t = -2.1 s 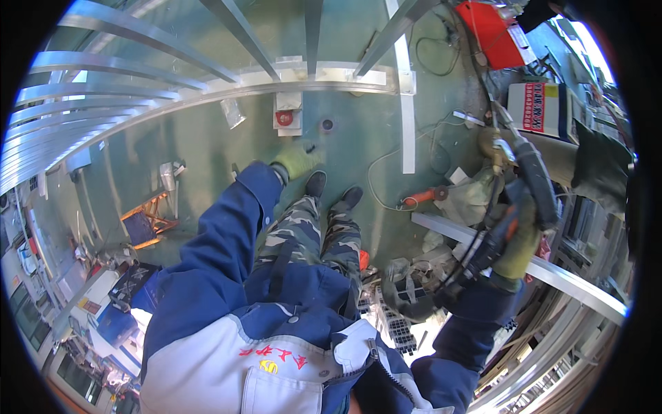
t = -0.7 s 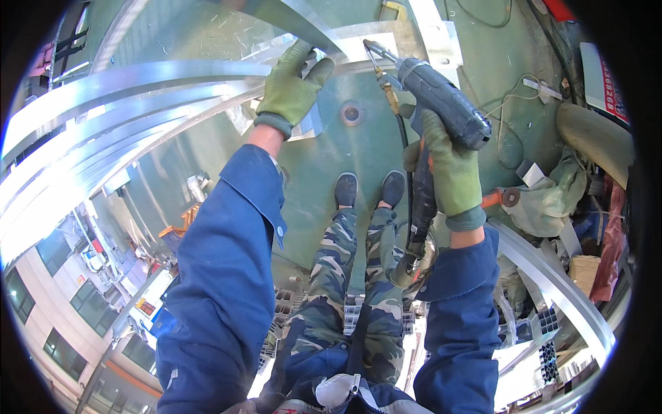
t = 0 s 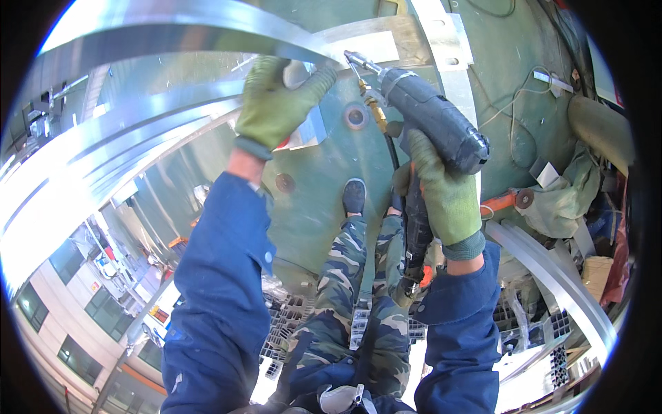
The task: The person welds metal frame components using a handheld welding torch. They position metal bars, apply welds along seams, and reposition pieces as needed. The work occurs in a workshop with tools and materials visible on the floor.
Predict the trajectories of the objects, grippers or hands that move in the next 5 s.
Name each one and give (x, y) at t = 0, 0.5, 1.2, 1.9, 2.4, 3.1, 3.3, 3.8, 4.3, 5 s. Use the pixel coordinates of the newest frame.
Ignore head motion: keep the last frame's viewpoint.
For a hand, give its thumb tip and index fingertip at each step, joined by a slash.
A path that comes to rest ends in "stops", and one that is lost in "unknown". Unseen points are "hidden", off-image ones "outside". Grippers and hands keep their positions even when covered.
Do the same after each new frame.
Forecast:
handheld welding torch with dark taped body: (427, 114) (422, 119) (422, 122) (420, 123) (417, 122) (418, 125) (415, 128) (417, 134) (422, 145) (416, 129)
right hand: (410, 134)/(402, 126) (404, 142)/(395, 140) (409, 144)/(400, 136) (403, 150)/(395, 141) (399, 153)/(394, 142) (400, 164)/(394, 142) (401, 178)/(388, 148) (402, 175)/(393, 154) (405, 182)/(401, 163) (400, 158)/(392, 145)

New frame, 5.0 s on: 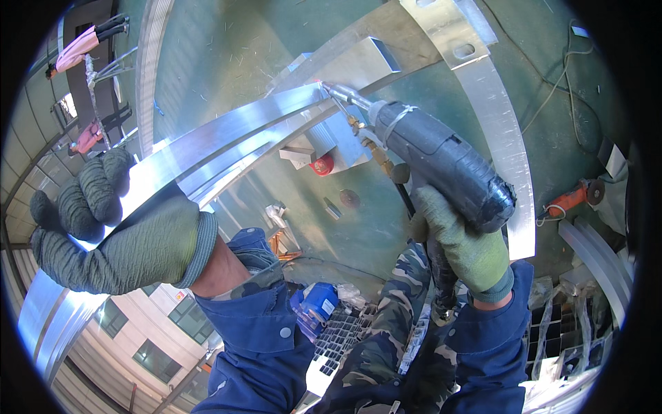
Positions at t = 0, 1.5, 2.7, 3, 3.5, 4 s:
handheld welding torch with dark taped body: (437, 157) (448, 149) (459, 191) (444, 173) (434, 159) (442, 150)
left hand: (55, 237)/(51, 189) (55, 231)/(46, 187) (44, 231)/(75, 227) (47, 229)/(73, 235) (59, 242)/(39, 206) (58, 234)/(44, 204)
right hand: (417, 202)/(412, 180) (431, 191)/(427, 180) (446, 233)/(444, 215) (424, 227)/(424, 201) (419, 204)/(411, 181) (430, 191)/(424, 171)

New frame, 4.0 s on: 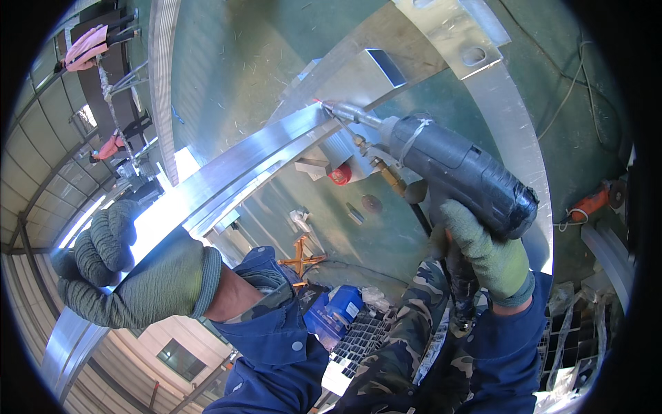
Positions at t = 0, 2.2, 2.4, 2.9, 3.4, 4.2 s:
handheld welding torch with dark taped body: (453, 169) (461, 195) (453, 194) (442, 195) (441, 199) (443, 212)
left hand: (76, 273)/(60, 247) (67, 286)/(59, 273) (71, 289)/(63, 276) (78, 289)/(70, 273) (74, 284)/(92, 292) (66, 303)/(67, 283)
right hand: (440, 216)/(435, 192) (441, 255)/(444, 222) (430, 250)/(436, 215) (421, 248)/(428, 218) (424, 247)/(425, 210) (441, 249)/(423, 218)

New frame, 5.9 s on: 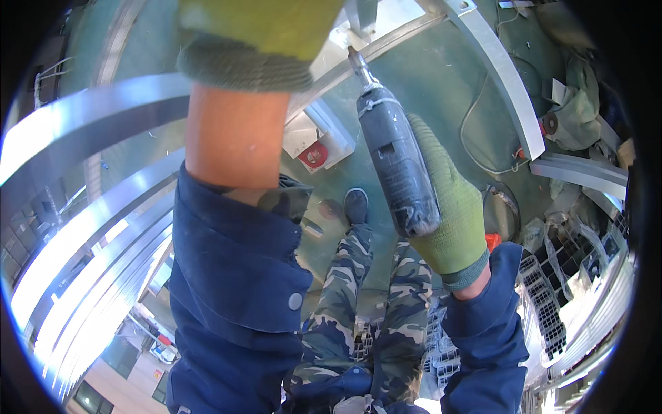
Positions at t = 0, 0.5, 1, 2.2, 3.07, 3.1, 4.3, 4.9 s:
handheld welding torch with dark taped body: (393, 155) (376, 131) (380, 133) (371, 139) (387, 129) (387, 130) (378, 134) (395, 140)
right hand: (401, 185)/(414, 119) (384, 162)/(397, 97) (388, 160)/(398, 97) (382, 174)/(392, 107) (395, 163)/(402, 94) (396, 163)/(402, 93) (392, 171)/(398, 95) (406, 177)/(415, 108)

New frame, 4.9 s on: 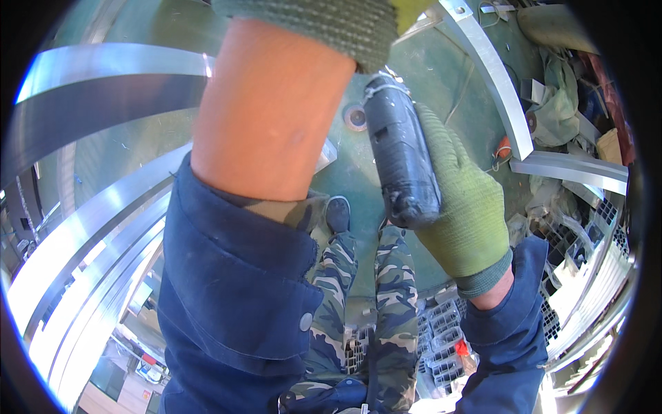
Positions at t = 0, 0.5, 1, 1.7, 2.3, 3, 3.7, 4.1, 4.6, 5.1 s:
handheld welding torch with dark taped body: (399, 145) (439, 172) (472, 140) (437, 102) (442, 91) (419, 98) (422, 107) (427, 114) (444, 120) (443, 138)
left hand: outside (295, 42)/(269, 1) (382, 166)/(390, 149) (468, 253)/(489, 236) (469, 246)/(485, 235) (466, 250)/(487, 236) (466, 254)/(486, 240) (466, 258)/(484, 247) (472, 261)/(485, 257) (460, 277)/(482, 259)
right hand: (410, 183)/(421, 112) (436, 189)/(444, 123) (449, 175)/(457, 145) (419, 140)/(418, 112) (419, 136)/(424, 107) (393, 137)/(414, 113) (395, 147)/(418, 127) (405, 156)/(421, 131) (430, 159)/(425, 131) (434, 180)/(416, 157)

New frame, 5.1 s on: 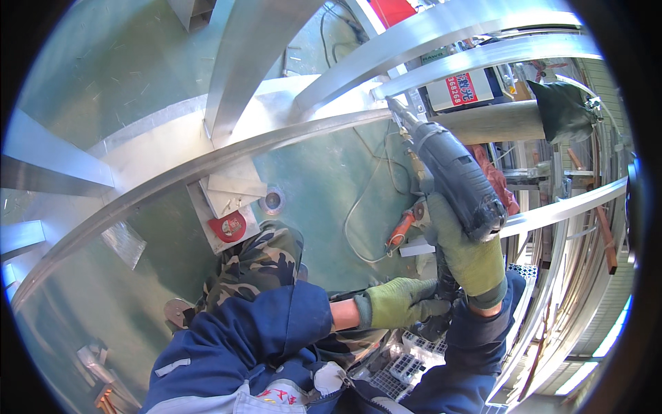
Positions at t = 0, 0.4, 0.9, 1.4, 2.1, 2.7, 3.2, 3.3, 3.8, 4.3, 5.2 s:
handheld welding torch with dark taped body: (455, 174) (456, 151) (444, 132) (444, 129) (443, 130) (442, 134) (449, 148) (452, 157) (443, 213) (397, 221) (339, 170)
left hand: (442, 311)/(448, 294) (450, 306)/(454, 295) (456, 295)/(453, 290) (461, 293)/(461, 294) (462, 299)/(460, 298) (455, 303)/(454, 301) (443, 313)/(447, 301) (440, 315)/(444, 304) (390, 317)/(392, 294) (307, 153)/(308, 83) (278, 109)/(282, 83)
right hand: (438, 213)/(432, 192) (433, 179)/(434, 164) (425, 156)/(423, 144) (425, 159)/(429, 149) (419, 157)/(427, 152) (419, 162)/(422, 159) (422, 177)/(427, 143) (426, 183)/(428, 155) (416, 239)/(421, 222) (383, 238)/(386, 231) (331, 177)/(346, 173)

